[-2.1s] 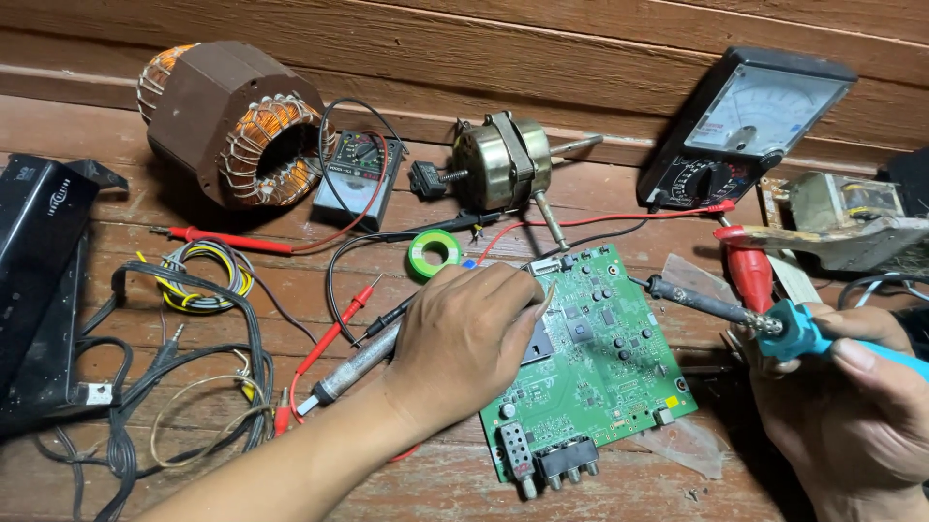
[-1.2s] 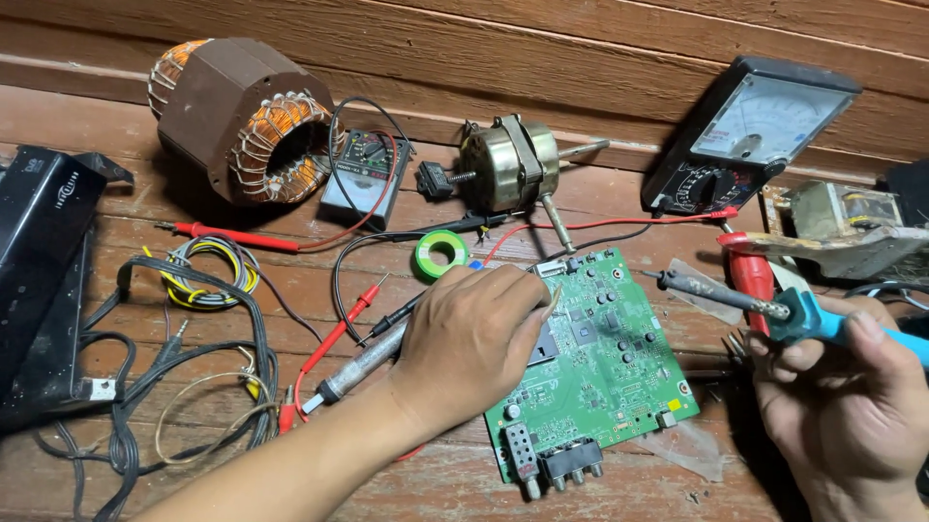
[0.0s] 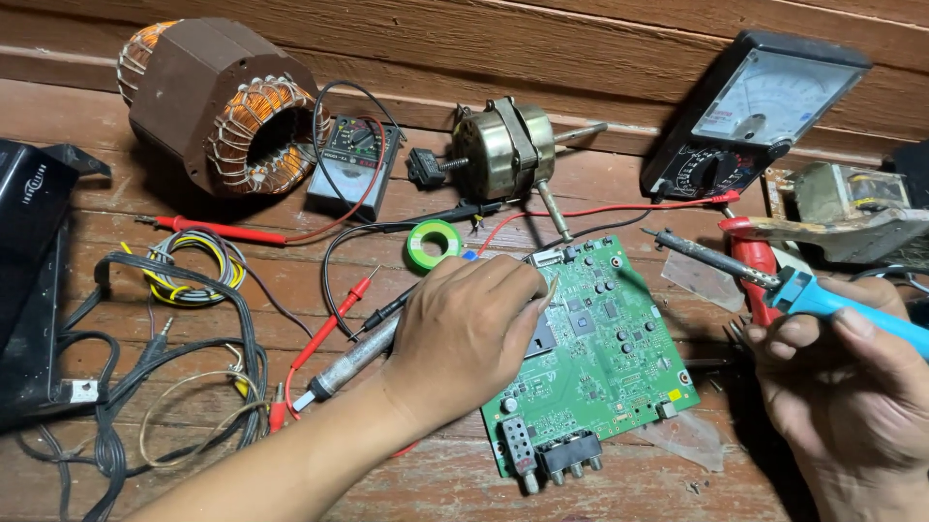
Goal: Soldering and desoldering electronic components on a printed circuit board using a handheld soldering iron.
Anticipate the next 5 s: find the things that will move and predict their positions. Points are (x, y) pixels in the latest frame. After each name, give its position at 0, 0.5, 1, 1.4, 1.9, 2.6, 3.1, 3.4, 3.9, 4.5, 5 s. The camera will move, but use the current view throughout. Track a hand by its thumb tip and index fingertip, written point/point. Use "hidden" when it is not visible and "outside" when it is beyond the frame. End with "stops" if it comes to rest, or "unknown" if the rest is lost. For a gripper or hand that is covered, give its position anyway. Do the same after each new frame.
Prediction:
blue-handled soldering iron: (795, 291) (797, 303) (759, 313) (725, 316) (713, 325) (710, 329) (708, 328) (707, 328) (706, 330) (705, 332) (716, 326)
right hand: (839, 322)/(836, 295) (853, 298)/(848, 309) (821, 311)/(802, 316) (766, 310)/(755, 304) (754, 325)/(745, 314) (747, 330)/(740, 314) (745, 328)/(739, 312) (744, 329)/(736, 313) (743, 332)/(736, 316) (742, 335)/(732, 318) (756, 333)/(746, 316)

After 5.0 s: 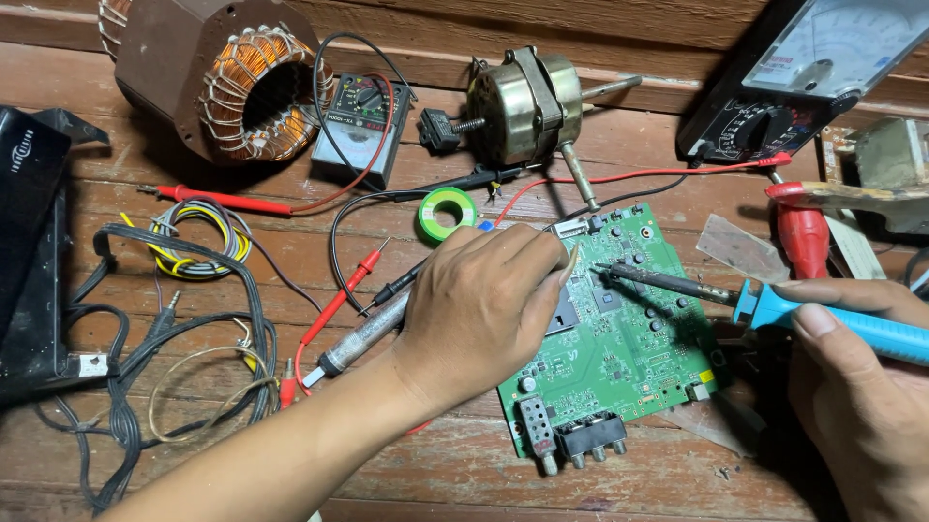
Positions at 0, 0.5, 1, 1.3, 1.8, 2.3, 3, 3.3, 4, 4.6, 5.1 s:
blue-handled soldering iron: (758, 304) (749, 310) (763, 306) (822, 291) (831, 283) (762, 316) (767, 333) (776, 328) (789, 329) (788, 334) (779, 340)
left hand: (561, 274)/(547, 275) (560, 276)/(551, 276) (561, 275)/(550, 276) (559, 275)/(549, 276) (560, 276)/(550, 276) (557, 259)/(552, 257) (563, 260)/(555, 261) (564, 262)/(556, 263) (563, 260)/(555, 264) (580, 242)/(577, 247) (586, 240)/(582, 240)
right hand: (805, 312)/(793, 293) (793, 314)/(784, 298) (810, 313)/(802, 291) (897, 278)/(890, 302) (904, 284)/(875, 285) (798, 323)/(802, 304) (802, 344)/(796, 317) (809, 339)/(816, 319) (821, 339)/(820, 319) (829, 344)/(823, 318) (820, 356)/(808, 326)

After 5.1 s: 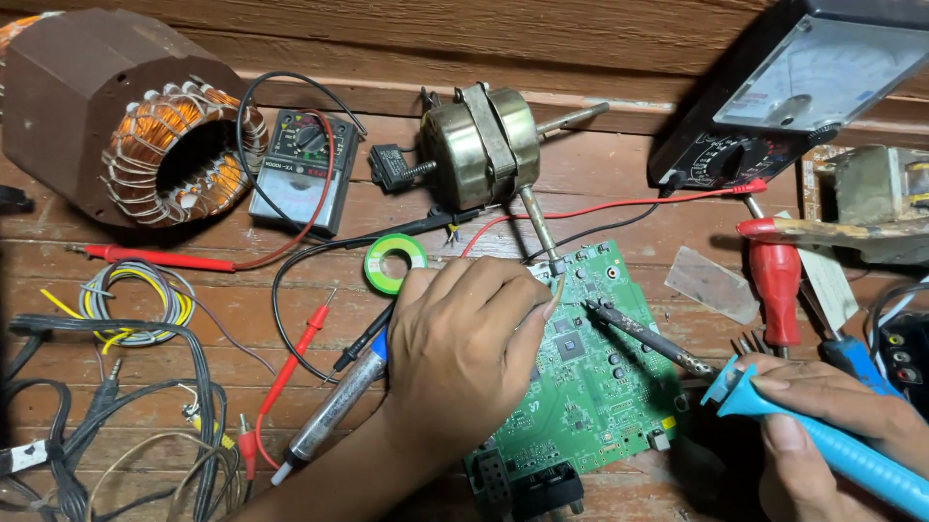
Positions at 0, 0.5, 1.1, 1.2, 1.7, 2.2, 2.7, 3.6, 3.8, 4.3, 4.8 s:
right hand: (782, 414)/(773, 378) (760, 406)/(748, 376) (760, 406)/(755, 374) (762, 408)/(757, 376) (776, 408)/(773, 376) (770, 403)/(762, 373) (770, 406)/(762, 377) (774, 401)/(766, 370) (774, 402)/(766, 370) (783, 406)/(776, 374) (777, 402)/(771, 370)

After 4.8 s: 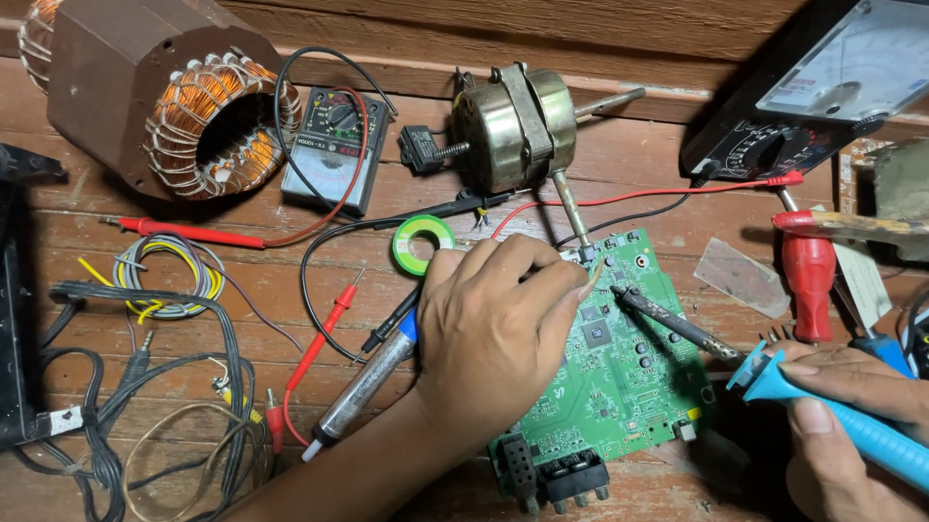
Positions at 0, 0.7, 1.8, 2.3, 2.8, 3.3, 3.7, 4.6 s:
blue-handled soldering iron: (764, 376) (758, 377) (776, 374) (766, 372) (759, 379) (756, 379) (756, 379) (794, 378)
right hand: (806, 394)/(801, 363) (800, 394)/(792, 364) (824, 393)/(818, 365) (811, 390)/(805, 359) (797, 395)/(795, 369) (792, 401)/(784, 369) (788, 399)/(779, 370) (839, 404)/(836, 361)

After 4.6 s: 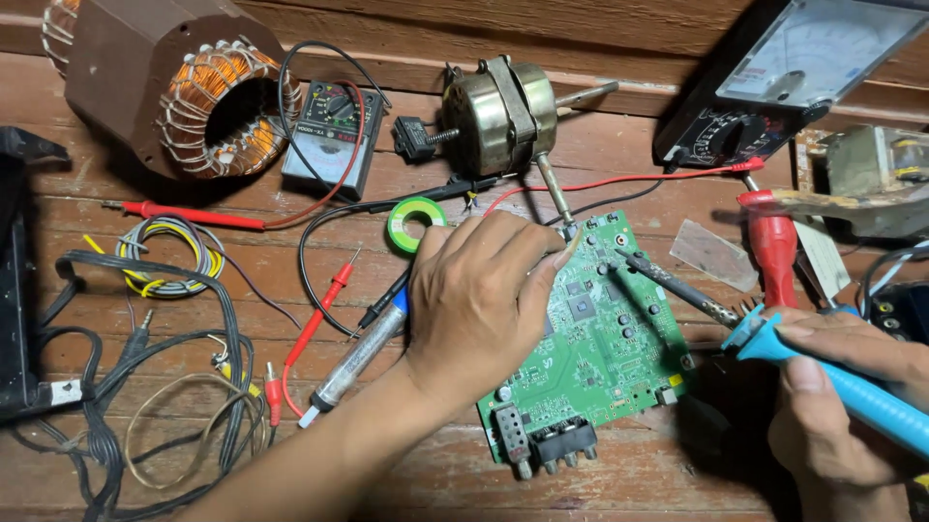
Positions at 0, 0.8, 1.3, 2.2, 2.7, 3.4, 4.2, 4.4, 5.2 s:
blue-handled soldering iron: (761, 338) (734, 337) (734, 333) (761, 341) (801, 357) (802, 369) (894, 399) (900, 400) outside
green printed circuit board: (573, 334) (573, 334) (573, 334) (573, 334) (573, 334) (575, 330) (572, 373) (557, 362) (608, 326)
left hand: (557, 258)/(554, 256) (553, 261)/(540, 262) (552, 263)/(540, 258) (542, 255)/(539, 255) (514, 254)/(461, 298) (544, 351)/(510, 303) (547, 370)/(532, 331) (513, 361)/(509, 330) (607, 380)/(582, 320)
right hand: (801, 357)/(797, 319) (765, 347)/(764, 325) (763, 343)/(758, 322) (803, 363)/(791, 328) (832, 381)/(841, 350) (825, 384)/(832, 354) (908, 419)/(922, 388) (914, 420)/(924, 388) outside

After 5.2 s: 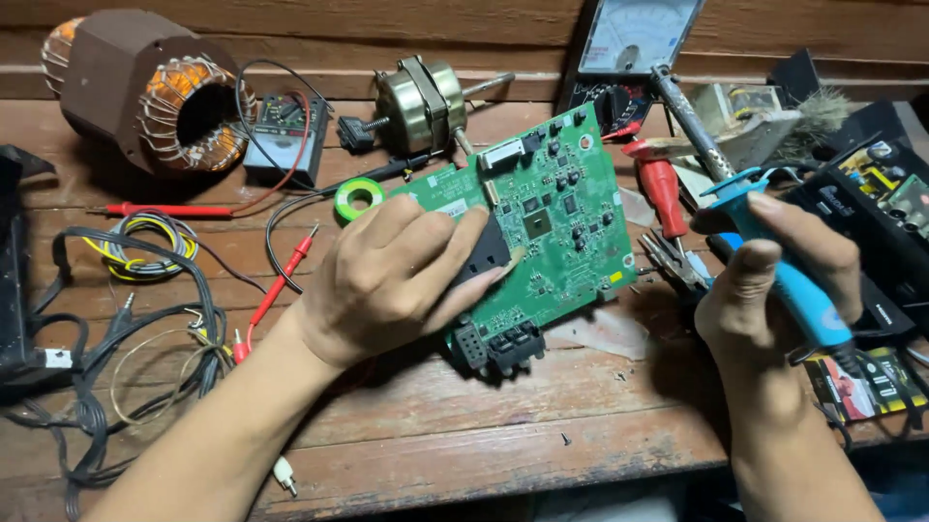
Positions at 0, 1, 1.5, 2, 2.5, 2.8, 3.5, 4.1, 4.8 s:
blue-handled soldering iron: (748, 207) (777, 192) (771, 182) (767, 174) (757, 172) (721, 177) (732, 182) (749, 197) (702, 180)
green printed circuit board: (515, 239) (587, 197) (569, 247) (561, 248) (540, 223) (521, 199) (532, 210) (534, 210) (517, 223)
left hand: (508, 263)/(478, 214) (484, 319)/(456, 200) (476, 219)/(466, 220) (482, 227)/(452, 223) (447, 192)/(438, 201) (427, 179)/(415, 203) (458, 197)/(424, 190) (460, 197)/(430, 190) (462, 205)/(421, 168)
right hand: (755, 251)/(767, 207) (672, 243)/(761, 219) (672, 240)/(753, 210) (661, 236)/(754, 203) (667, 251)/(740, 192) (629, 292)/(703, 198) (654, 246)/(715, 204) (656, 259)/(728, 230) (651, 242)/(686, 201)

